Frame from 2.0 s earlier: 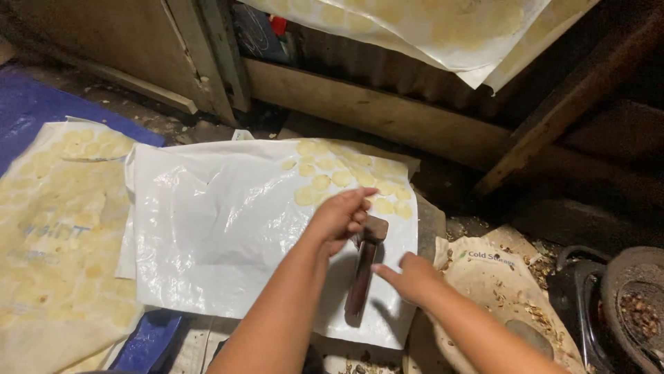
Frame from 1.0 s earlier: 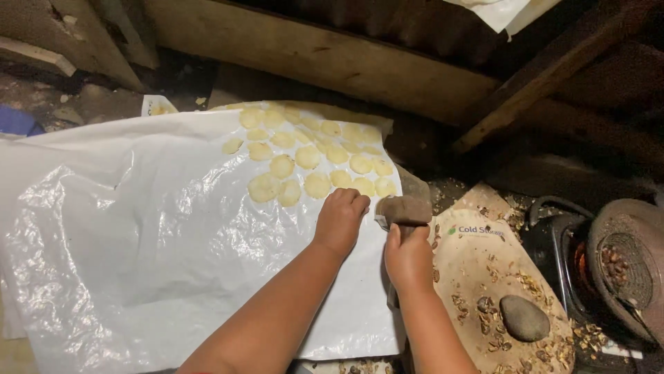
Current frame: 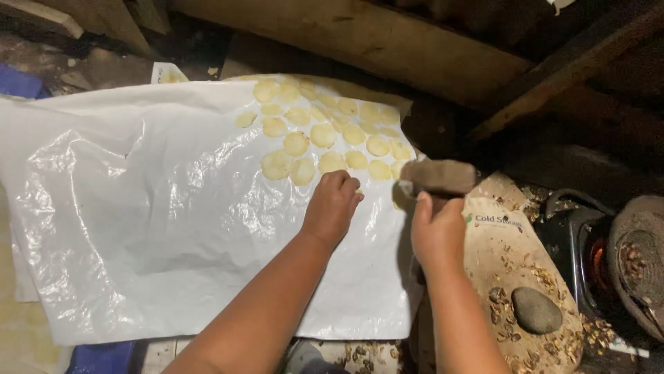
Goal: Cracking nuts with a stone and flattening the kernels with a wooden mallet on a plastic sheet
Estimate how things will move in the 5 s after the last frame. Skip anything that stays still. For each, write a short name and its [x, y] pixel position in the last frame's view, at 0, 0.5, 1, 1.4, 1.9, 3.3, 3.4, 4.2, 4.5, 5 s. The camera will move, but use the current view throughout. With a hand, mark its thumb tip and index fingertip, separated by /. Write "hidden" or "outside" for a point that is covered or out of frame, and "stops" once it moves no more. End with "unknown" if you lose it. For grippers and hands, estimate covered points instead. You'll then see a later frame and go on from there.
wooden mallet: [437, 185] [511, 164] [476, 173] [392, 195] [386, 188] [493, 126] [446, 156] [403, 154] [413, 157] [440, 122]
small pale nut kernel: [359, 192] [380, 195] stops
left hand: [362, 198]/[357, 188] [375, 200]/[367, 189] [367, 191]/[372, 180] [353, 197]/[350, 196] [332, 199]/[330, 195] [354, 187]/[353, 170] [348, 195]/[338, 179] [331, 191]/[326, 189] [324, 192]/[320, 187] [334, 188]/[336, 174]
right hand: [419, 193]/[439, 204] [469, 174]/[488, 173] [466, 189]/[471, 203] [383, 212]/[410, 215] [375, 205]/[399, 209] [476, 144]/[471, 156] [413, 171]/[410, 179] [385, 178]/[402, 186] [386, 180]/[378, 191] [444, 144]/[431, 209]

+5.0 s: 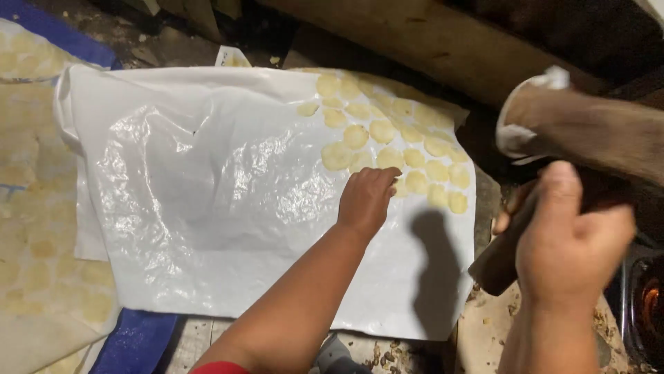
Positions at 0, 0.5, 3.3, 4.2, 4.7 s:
wooden mallet: [576, 140] [422, 186] hidden hidden hidden
white plastic sheet with flattened kernels: [275, 197] [275, 197] [301, 200] [265, 191] [248, 197]
left hand: [393, 190]/[397, 176] [354, 199]/[358, 191] [64, 97]/[31, 81] [1, 95]/outside unknown
right hand: [558, 163]/[535, 227] [406, 202]/[423, 213] [490, 290]/[499, 307] [441, 122]/[449, 119] [372, 164]/[396, 150]

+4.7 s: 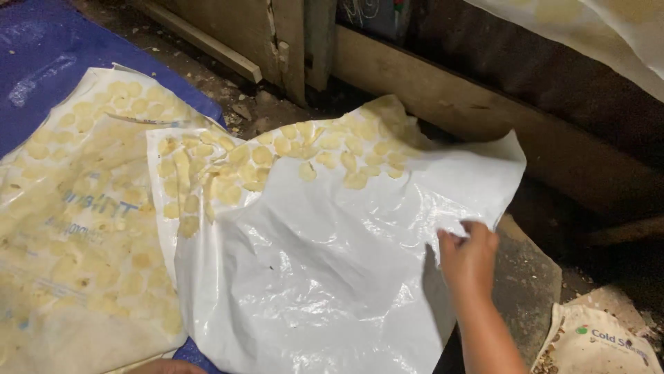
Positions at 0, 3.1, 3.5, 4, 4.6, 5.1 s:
wooden mallet: hidden outside outside [472, 271] stops
white plastic sheet with flattened kernels: [327, 244] [308, 272] [324, 269] [340, 265] [496, 288] [496, 288]
right hand: [444, 231]/[467, 220] outside outside [462, 316]/[479, 301] outside outside

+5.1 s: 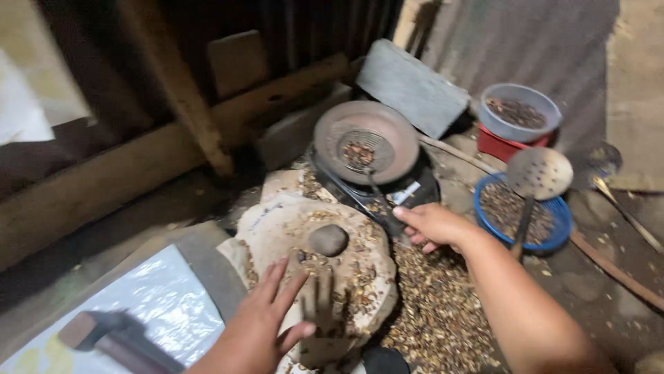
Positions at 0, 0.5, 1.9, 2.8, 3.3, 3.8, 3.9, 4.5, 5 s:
long-handled wire strainer: [366, 153] [369, 152] [350, 141] [365, 151] [365, 151] [365, 151] [365, 151] [365, 151] [365, 145]
perforated metal ladle: [538, 175] [557, 168] [402, 112] [560, 184] [544, 211] [532, 213] [537, 211] [540, 196] [478, 126]
scoop of unshelled nuts: hidden hidden hidden hidden hidden hidden [515, 204] [520, 192] [459, 124]
left hand: [314, 325]/[303, 271] [381, 216]/[400, 223] [342, 203]/[349, 213] [297, 321]/[289, 294] [297, 323]/[289, 295] [295, 325]/[288, 296] [295, 324]/[288, 296] [313, 209]/[340, 229] [343, 201]/[354, 211]
right hand: [408, 211]/[412, 218] [517, 240]/[517, 240] [450, 183]/[449, 168] [560, 288]/[582, 261] [557, 293]/[554, 284] [557, 280]/[546, 275] [556, 282]/[545, 280] [578, 287]/[567, 271] [532, 206]/[518, 189]

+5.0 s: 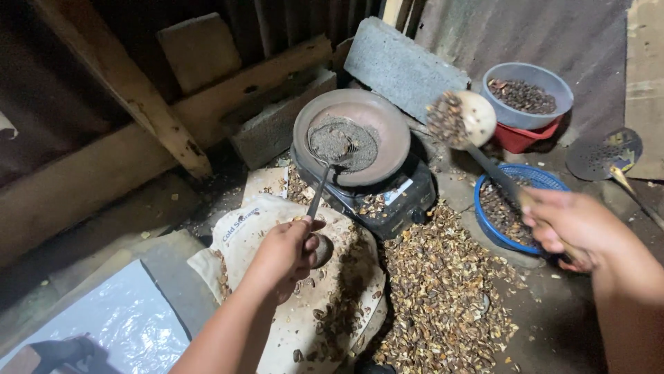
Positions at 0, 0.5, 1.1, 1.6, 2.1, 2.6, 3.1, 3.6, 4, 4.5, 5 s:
round grey stone: [321, 249] [321, 249] [321, 249] [321, 249] [321, 249] [321, 249] [321, 249] [321, 249] [321, 249] [312, 252] [368, 279]
long-handled wire strainer: [340, 145] [329, 111] [321, 110] [323, 106] [348, 145] [350, 144] [343, 142] [363, 147] stops
perforated metal ladle: [469, 119] [370, 107] [358, 120] [363, 113] [535, 172] [514, 179] stops
scoop of unshelled nuts: [446, 118] [354, 109] hidden hidden hidden hidden hidden hidden hidden hidden hidden
left hand: [306, 218]/[319, 228] [285, 199]/[306, 213] [270, 198]/[292, 213] [275, 195]/[296, 210] [333, 227]/[346, 242] [287, 286]/[284, 269] [332, 333]/[326, 300] [341, 340]/[349, 342] [251, 286]/[247, 275] [320, 272]/[296, 235] [225, 272]/[200, 272]
right hand: [530, 214]/[515, 193] [418, 193]/[414, 167] [410, 200]/[404, 175] [405, 210]/[401, 183] [516, 252]/[527, 249] [393, 221]/[388, 204] [414, 200]/[401, 188] [449, 212]/[435, 199] [290, 340]/[284, 321] [347, 298]/[348, 296] [362, 269]/[357, 263]

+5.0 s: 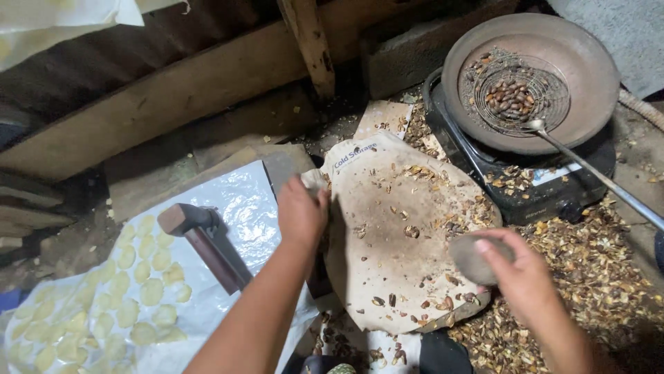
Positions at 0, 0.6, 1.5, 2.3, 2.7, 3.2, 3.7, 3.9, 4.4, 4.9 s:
round grey stone: [479, 259] [561, 242] [422, 261] [483, 235] [472, 235] [418, 269] [418, 269] [418, 269] [418, 269] [470, 237]
beige Cold Storage cloth bag: [399, 234] [426, 243] [376, 232] [371, 224] [395, 240] [411, 228] [401, 222] stops
handful of roasted nuts: hidden hidden hidden hidden hidden hidden [486, 95] [498, 93] [371, 219] hidden
left hand: [328, 195]/[306, 187] [363, 190]/[363, 181] [283, 192]/[259, 173] [424, 290]/[425, 272] [455, 291]/[458, 275] [341, 214]/[329, 201] [345, 201]/[341, 186] [363, 184]/[361, 170] [368, 195]/[384, 197] [399, 234]/[404, 221]
right hand: [479, 247]/[473, 237] [576, 229]/[569, 218] [427, 270]/[430, 248] [474, 262]/[498, 213] [465, 264]/[486, 210] [513, 111]/[517, 108] [488, 93]/[500, 87] [494, 103]/[494, 102] [401, 242]/[399, 213] [459, 236]/[463, 216]

